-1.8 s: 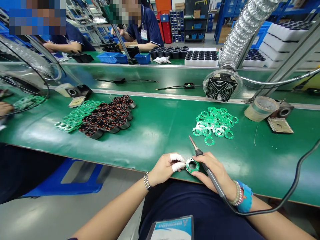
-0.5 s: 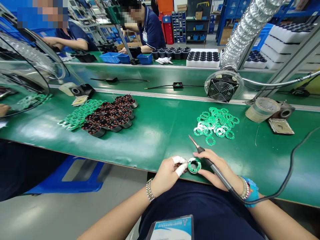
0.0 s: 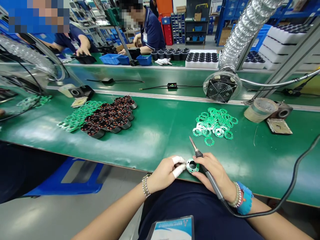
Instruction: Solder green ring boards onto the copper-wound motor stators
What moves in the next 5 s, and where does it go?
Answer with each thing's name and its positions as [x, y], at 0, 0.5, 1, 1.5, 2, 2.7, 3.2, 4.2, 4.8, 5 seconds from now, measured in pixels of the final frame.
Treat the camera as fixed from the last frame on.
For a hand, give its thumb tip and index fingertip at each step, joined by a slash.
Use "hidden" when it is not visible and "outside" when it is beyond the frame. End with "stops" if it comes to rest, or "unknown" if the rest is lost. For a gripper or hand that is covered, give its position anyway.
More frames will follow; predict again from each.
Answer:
soldering iron: [206, 169] [207, 169] [206, 169] [205, 170] [205, 170] [214, 169] [210, 171] [207, 174] [205, 168] [206, 169]
left hand: [186, 166]/[187, 167] [186, 163]/[184, 170] [186, 165]/[187, 165] [189, 162]/[185, 163] [180, 175]/[190, 164] [192, 175]/[190, 157] [193, 176]/[192, 159] [193, 176]/[193, 158] [193, 176]/[192, 159] [194, 176]/[190, 160]
right hand: [195, 172]/[193, 162] [195, 172]/[193, 163] [195, 172]/[193, 163] [194, 173]/[192, 164] [194, 172]/[192, 163] [206, 167]/[201, 162] [204, 167]/[196, 164] [203, 169]/[195, 166] [201, 165]/[195, 155] [199, 166]/[196, 153]

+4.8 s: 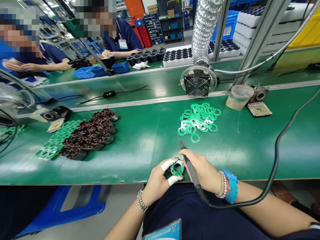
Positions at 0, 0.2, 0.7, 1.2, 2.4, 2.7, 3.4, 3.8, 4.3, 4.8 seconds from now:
soldering iron: [190, 167] [191, 167] [197, 168] [195, 169] [203, 140] [203, 138] [204, 134] [202, 139] [202, 148] [202, 151]
motor stator with green ring board: [177, 168] [177, 169] [175, 169] [174, 168] [160, 109] [164, 80] [150, 87] stops
green ring board: [195, 138] [195, 138] [195, 138] [195, 138] [196, 138] [196, 139] [198, 139] [196, 138] [196, 146] [195, 148]
bunch of copper-wound stators: [102, 126] [102, 126] [102, 126] [102, 126] [102, 126] [102, 126] [108, 125] [119, 134] [122, 136] [121, 138]
left hand: [181, 177]/[178, 160] [182, 177]/[177, 161] [183, 176]/[176, 163] [183, 175]/[176, 163] [169, 122]/[165, 112] [172, 91]/[166, 86] [114, 107]/[108, 108] [131, 119]/[129, 117] [134, 156]/[130, 148] [106, 115]/[102, 112]
right hand: [185, 165]/[178, 156] [185, 165]/[179, 154] [192, 167]/[184, 158] [189, 169]/[181, 161] [200, 143]/[195, 134] [199, 143]/[194, 133] [197, 136]/[194, 127] [197, 144]/[194, 132] [198, 151]/[192, 142] [196, 154]/[192, 144]

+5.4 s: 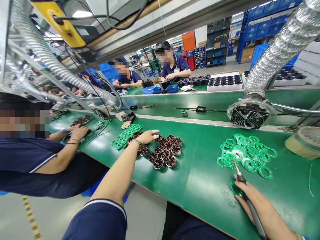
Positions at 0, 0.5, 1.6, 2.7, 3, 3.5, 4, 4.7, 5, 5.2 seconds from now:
soldering iron: [246, 197] [247, 203] [263, 234] [295, 237] [291, 234] [290, 233] [309, 234] outside [290, 231] [285, 229]
green ring board: [237, 189] [236, 193] [242, 212] [242, 206] [242, 206] [242, 206] [242, 206] [242, 206] [251, 208] [249, 209]
copper-wound motor stator: [154, 135] [174, 164] [223, 230] [227, 215] [229, 212] [228, 211] [229, 212] [228, 213] [231, 220] [228, 217]
left hand: [158, 136]/[160, 133] [179, 169]/[179, 166] outside/[220, 209] unknown
right hand: [238, 199]/[234, 184] [239, 203]/[233, 188] [244, 227]/[243, 216] [273, 227]/[265, 221] [269, 225]/[262, 221] [268, 225]/[262, 220] [283, 223]/[275, 216] [304, 201]/[300, 193] [270, 223]/[261, 212] [259, 209]/[259, 198]

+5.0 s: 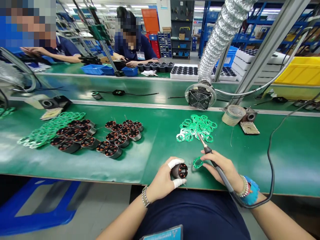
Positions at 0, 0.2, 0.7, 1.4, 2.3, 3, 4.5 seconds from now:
soldering iron: [215, 165] [213, 165] [202, 163] [188, 167] [198, 170] [199, 171] [195, 169]
green ring board: [198, 163] [196, 164] [190, 167] [179, 169] stops
left hand: [185, 181]/[185, 164] [182, 179]/[181, 163] [184, 180]/[177, 162] [181, 179]/[175, 163] [179, 179]/[179, 171] [181, 180]/[181, 172] [175, 169]/[173, 170]
right hand: [206, 165]/[201, 160] [201, 159]/[201, 152] [190, 176]/[188, 161] [176, 179]/[174, 163] [190, 168]/[186, 165] [186, 173]/[184, 162] [184, 167]/[180, 166]

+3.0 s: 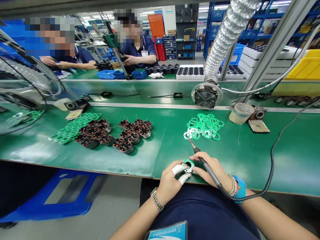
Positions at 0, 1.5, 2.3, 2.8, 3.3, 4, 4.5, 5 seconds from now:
soldering iron: [206, 166] [203, 164] [214, 164] [200, 164] [200, 169] [195, 169] [217, 169] [216, 169]
left hand: [189, 174]/[189, 168] [184, 164]/[182, 165] [182, 164]/[181, 165] [179, 164]/[181, 162] [188, 173]/[181, 172] [184, 168]/[182, 171] stops
right hand: [194, 168]/[192, 158] [192, 162]/[188, 161] [201, 164]/[196, 163] [189, 169]/[183, 159] [190, 168]/[185, 163] [188, 166]/[182, 159] [203, 169]/[197, 168] [202, 169]/[196, 167]

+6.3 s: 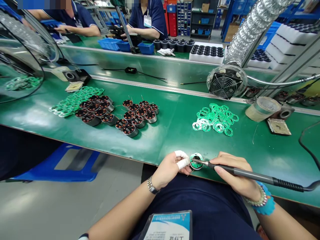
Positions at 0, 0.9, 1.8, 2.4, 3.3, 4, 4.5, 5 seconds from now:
soldering iron: [233, 171] [213, 164] [206, 169] [234, 176] [227, 170] [215, 166] stops
left hand: [193, 160]/[189, 162] [192, 160]/[189, 162] [198, 166]/[193, 165] [194, 163]/[189, 164] [193, 163]/[189, 164] [190, 170]/[191, 165] [188, 167]/[190, 169] [185, 169]/[191, 165]
right hand: [216, 167]/[209, 165] [202, 166]/[196, 155] [197, 162]/[191, 160] [220, 174]/[213, 167] [213, 168]/[210, 162] [201, 168]/[200, 157] [201, 169]/[201, 158] [201, 169]/[201, 159]

